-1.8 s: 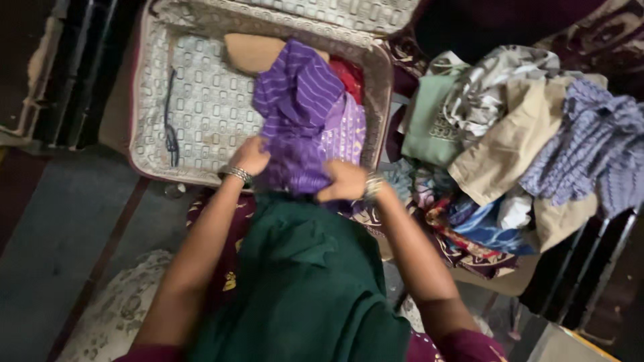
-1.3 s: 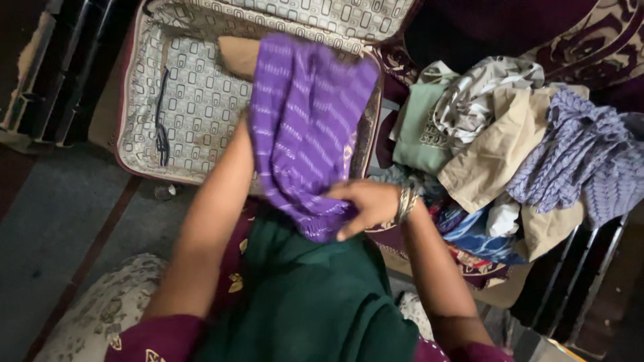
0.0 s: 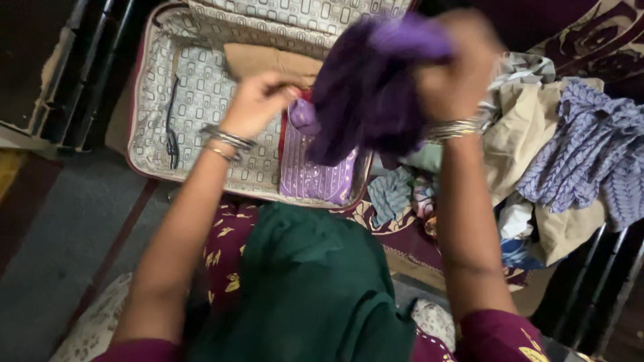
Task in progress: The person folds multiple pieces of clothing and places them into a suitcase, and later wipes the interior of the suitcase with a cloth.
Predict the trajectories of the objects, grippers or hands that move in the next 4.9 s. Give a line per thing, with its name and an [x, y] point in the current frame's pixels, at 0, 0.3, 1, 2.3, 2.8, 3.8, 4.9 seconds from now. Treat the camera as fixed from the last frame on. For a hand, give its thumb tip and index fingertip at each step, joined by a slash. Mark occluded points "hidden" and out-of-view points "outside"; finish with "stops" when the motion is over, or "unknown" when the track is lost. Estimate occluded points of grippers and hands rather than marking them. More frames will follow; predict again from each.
dark purple striped garment: [372, 85] [405, 66] [337, 134] [583, 180] stops
lavender embroidered top: [314, 166] [314, 166] [314, 166] [314, 166] [351, 114] [291, 109] [399, 70]
left hand: [298, 98]/[304, 89] [288, 135]/[291, 128] [306, 161]/[314, 151] [348, 151]/[352, 128] [315, 178]/[313, 171] [249, 122]/[252, 123] [256, 95]/[229, 39]
right hand: [430, 71]/[441, 41] [375, 165]/[380, 155] [394, 115]/[404, 95] [403, 162]/[412, 142] [364, 136]/[377, 120] [381, 117]/[384, 108] [469, 69]/[442, 50]

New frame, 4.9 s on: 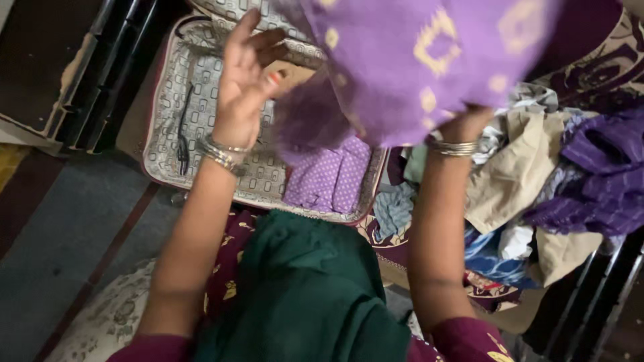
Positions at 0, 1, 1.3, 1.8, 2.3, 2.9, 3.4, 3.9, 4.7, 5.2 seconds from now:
lavender embroidered top: [423, 65] [391, 119] [531, 168] [561, 164] [574, 170] stops
lavender polka-dot pants: [327, 179] [327, 179] [327, 179] [327, 179] [327, 179] [327, 179] [331, 121] [344, 164] [347, 154] [339, 172]
left hand: [279, 84]/[255, 28] [385, 145]/[390, 144] [434, 147]/[437, 137] [478, 169]/[495, 141] [354, 158]/[354, 144] [302, 182]/[300, 175] [301, 182]/[296, 171] [319, 191]/[318, 154] [250, 108]/[256, 111] [319, 121]/[322, 122]
right hand: [480, 75]/[453, 56] [380, 161]/[386, 143] [556, 173]/[587, 173] [556, 174]/[591, 180] [397, 177]/[400, 167] [358, 194]/[353, 181] [380, 145]/[374, 133] [367, 159]/[360, 152] [459, 180]/[474, 177] [368, 156]/[367, 152]

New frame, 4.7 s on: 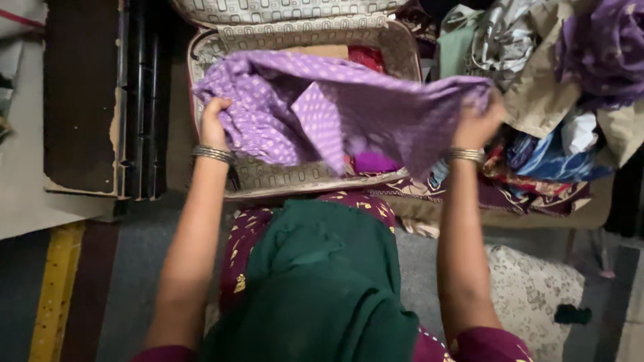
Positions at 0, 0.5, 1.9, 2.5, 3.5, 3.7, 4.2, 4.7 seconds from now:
lavender polka-dot pants: [337, 111] [332, 129] [400, 128] [520, 103] outside [602, 63] stops
magenta cloth: [374, 161] [374, 161] [374, 161] [374, 161] [374, 161] [374, 161] [374, 161] [384, 136]
left hand: [234, 99]/[241, 101] [297, 87]/[302, 87] [322, 106]/[322, 101] [450, 115]/[456, 104] [538, 67]/[586, 20] [474, 80]/[499, 32] [351, 175]/[342, 163] [362, 156]/[355, 141]
right hand: [468, 101]/[484, 92] [362, 107]/[361, 104] [475, 162]/[495, 136] [462, 143]/[478, 135] outside [587, 28]/[589, 19] [379, 158]/[378, 148] [385, 149]/[388, 148]

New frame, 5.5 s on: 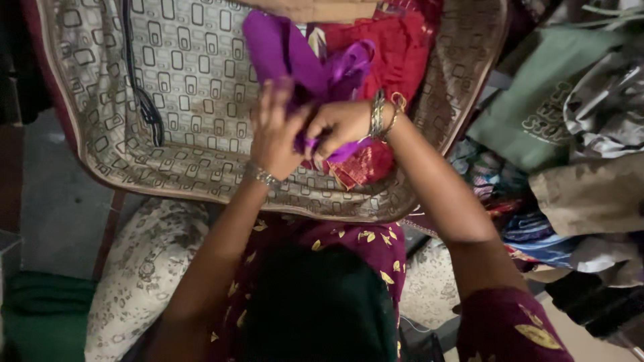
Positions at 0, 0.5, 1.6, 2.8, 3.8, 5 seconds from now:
magenta cloth: [307, 80] [305, 104] [265, 219] [224, 171] [249, 57] hidden
tan garment: [322, 9] hidden [283, 190] [405, 128] [429, 107] outside
left hand: [317, 142]/[297, 106] [285, 150]/[280, 133] [284, 198]/[282, 182] [161, 121]/[166, 110] [235, 110]/[231, 83] [643, 213]/[626, 193]

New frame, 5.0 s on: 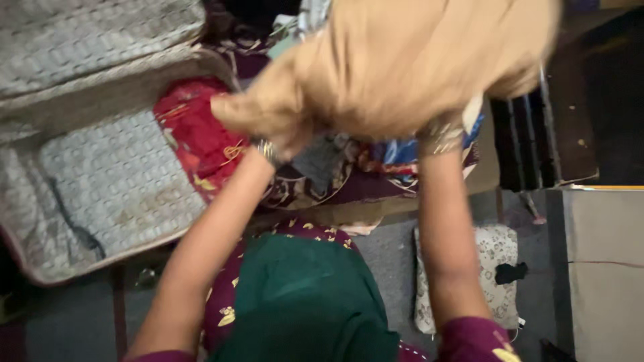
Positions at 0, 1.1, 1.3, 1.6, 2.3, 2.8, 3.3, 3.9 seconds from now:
tan garment: [402, 65] outside outside outside outside outside outside hidden
red floral saree: [201, 131] [201, 131] [201, 131] [214, 128] [195, 140] [198, 156] [191, 143] [452, 64]
left hand: [307, 103]/[318, 99] [254, 193]/[249, 189] [255, 209]/[251, 207] [244, 195]/[241, 195] [203, 202]/[201, 200] [202, 217]/[206, 214] [154, 199]/[158, 197] [530, 59]/[508, 23]
right hand: [392, 80]/[410, 67] [280, 179]/[275, 162] [273, 184]/[272, 166] [266, 158]/[279, 138] [252, 163]/[268, 133] [258, 139]/[257, 129] [293, 144]/[290, 137] [484, 45]/[464, 24]

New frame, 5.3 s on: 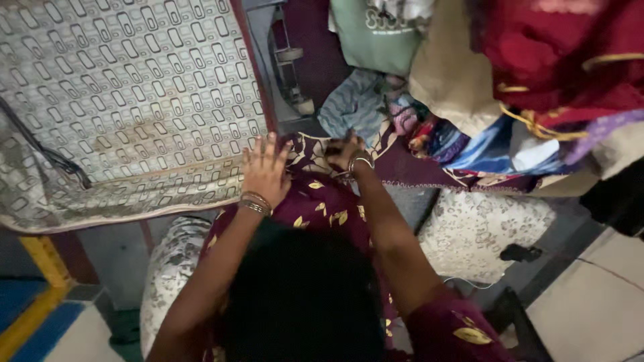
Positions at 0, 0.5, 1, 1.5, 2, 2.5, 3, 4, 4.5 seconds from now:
blue-grey wavy-patterned rag: [354, 106] [343, 146] [254, 123] [247, 84] [94, 92] [290, 21] [113, 116] [126, 183] [125, 174]
black suitcase strap: [55, 159] [55, 159] [55, 159] [55, 159] [55, 159] [55, 159] [83, 160] outside outside
left hand: [290, 175]/[289, 137] [266, 204]/[258, 182] [177, 196]/[174, 194] [141, 164]/[127, 139] [143, 161]/[133, 136] [144, 167]/[132, 138] [119, 157]/[104, 160] [24, 236]/[17, 225] [48, 225]/[28, 220]
right hand: [326, 161]/[331, 140] [365, 127]/[359, 119] [256, 107]/[252, 100] [225, 112]/[241, 84] [70, 112]/[51, 91] [265, 53]/[287, 34] [128, 149]/[111, 142] [129, 200]/[134, 191] [144, 189]/[137, 180]

